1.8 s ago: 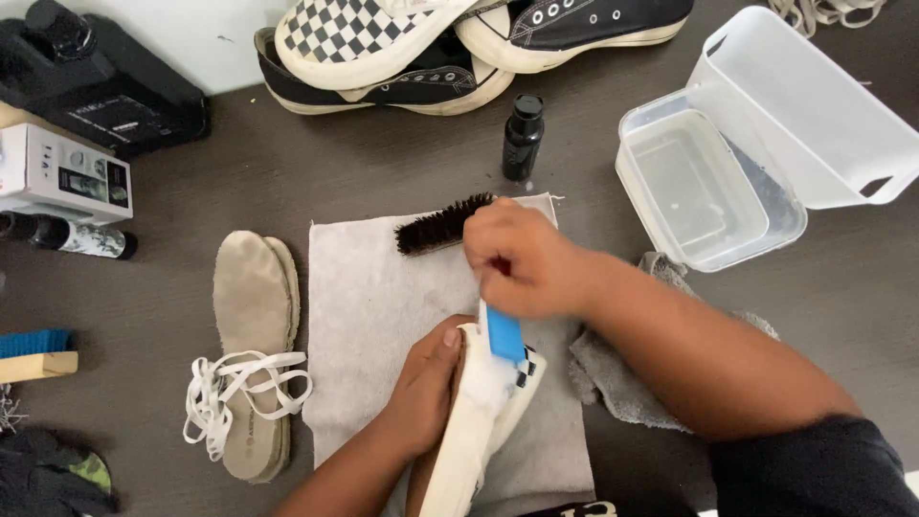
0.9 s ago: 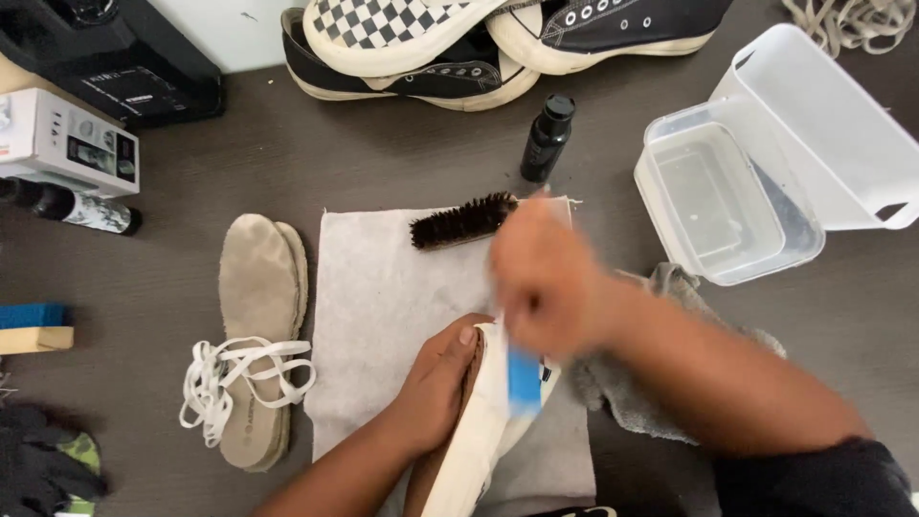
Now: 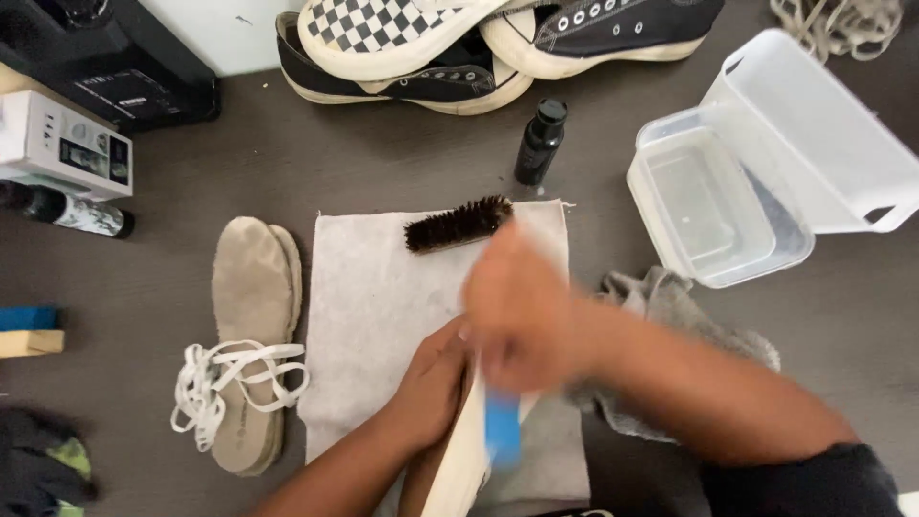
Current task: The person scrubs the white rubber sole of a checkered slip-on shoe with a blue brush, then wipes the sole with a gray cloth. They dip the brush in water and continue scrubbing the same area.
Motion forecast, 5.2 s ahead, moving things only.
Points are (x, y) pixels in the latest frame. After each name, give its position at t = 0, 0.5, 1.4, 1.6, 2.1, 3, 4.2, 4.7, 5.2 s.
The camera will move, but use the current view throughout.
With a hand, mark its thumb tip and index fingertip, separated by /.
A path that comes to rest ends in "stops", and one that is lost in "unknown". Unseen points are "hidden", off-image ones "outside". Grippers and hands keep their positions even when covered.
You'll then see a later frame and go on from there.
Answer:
blue scrub brush: (501, 422) (516, 329) (509, 353) (509, 345) (528, 378) (525, 329) (533, 406) (529, 341) (529, 365)
checkered slip-on shoe with white sole: (472, 434) (488, 418) (486, 414) (485, 418) (484, 419) (494, 426) (483, 430) stops
right hand: (493, 317)/(508, 337) (504, 285)/(524, 300) (499, 291)/(508, 301) (507, 291)/(524, 303) (513, 297)/(525, 306) (503, 281)/(514, 287) (511, 306)/(522, 319) (511, 284)/(526, 295) (502, 299)/(520, 314)

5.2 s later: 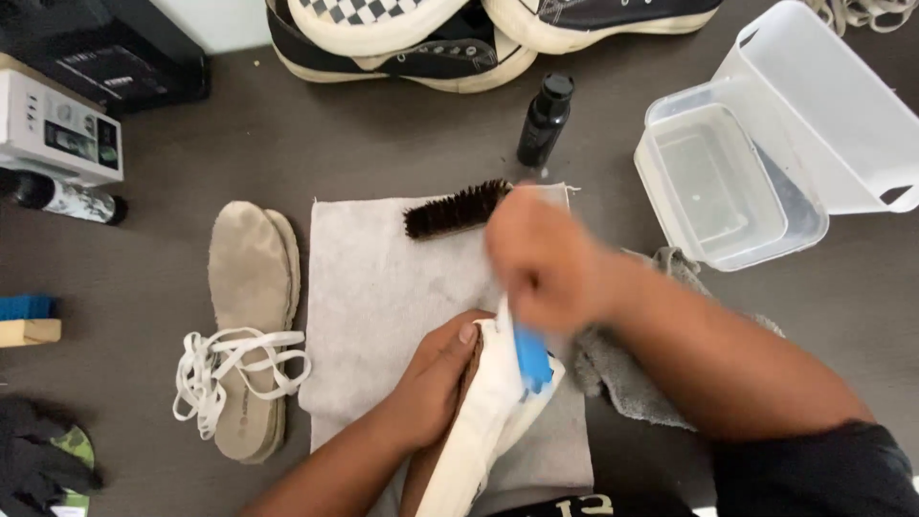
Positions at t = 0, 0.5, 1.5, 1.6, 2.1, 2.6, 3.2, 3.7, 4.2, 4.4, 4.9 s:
blue scrub brush: (530, 355) (537, 440) (518, 321) (513, 396) (515, 329) (503, 381) (501, 341) (484, 447) (491, 397) (508, 312) (506, 371)
checkered slip-on shoe with white sole: (484, 418) (475, 441) (487, 415) (478, 422) (485, 415) (476, 422) (480, 415) (454, 445) (464, 418) (475, 408) (470, 409)
left hand: (472, 323)/(514, 333) (481, 323)/(495, 355) (478, 318)/(507, 339) (482, 324)/(501, 348) (475, 318)/(508, 340) (473, 322)/(499, 350) (467, 313)/(499, 336) (469, 325)/(491, 335) (453, 309)/(481, 332) (452, 307)/(490, 321) (452, 306)/(490, 321)
right hand: (502, 288)/(520, 303) (504, 329)/(521, 343) (514, 276)/(525, 290) (507, 292)/(518, 308) (509, 279)/(516, 292) (491, 316)/(499, 323) (508, 290)/(524, 299) (478, 337)/(486, 347) (510, 292)/(513, 307) (513, 260)/(527, 274) (498, 298)/(519, 310)

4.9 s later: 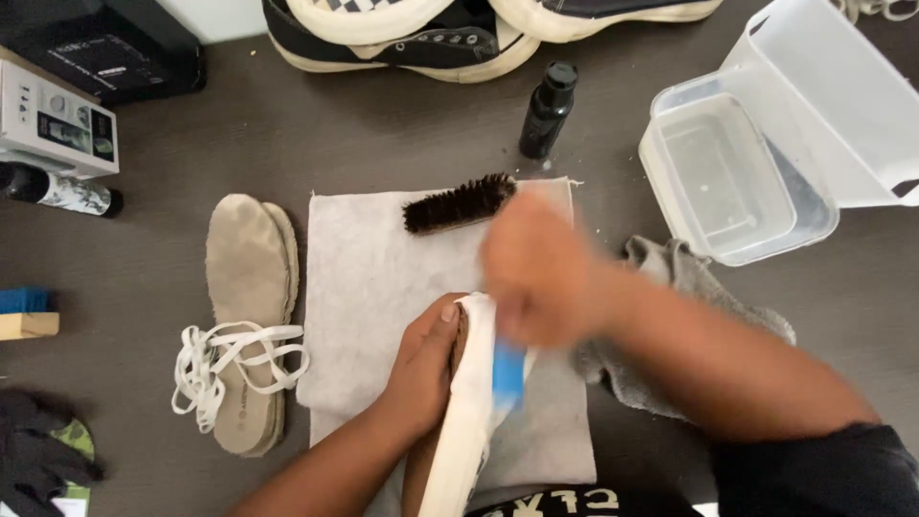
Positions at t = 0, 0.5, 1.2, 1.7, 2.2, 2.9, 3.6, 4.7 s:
blue scrub brush: (508, 371) (493, 454) (505, 306) (512, 345) (519, 384) (521, 353) (480, 456) (512, 326)
checkered slip-on shoe with white sole: (471, 406) (461, 444) (482, 413) (483, 411) (483, 428) (478, 412) (454, 442) (461, 407)
left hand: (454, 303)/(492, 318) (459, 305)/(493, 328) (464, 311)/(499, 328) (470, 318)/(506, 338) (472, 320)/(481, 361) (460, 315)/(501, 325) (462, 309)/(498, 320) (453, 303)/(494, 313)
right hand: (502, 295)/(522, 309) (489, 323)/(507, 341) (494, 254)/(509, 267) (502, 278)/(520, 287) (488, 295)/(514, 302) (514, 279)/(525, 310) (490, 341)/(507, 353) (521, 237)/(531, 263)

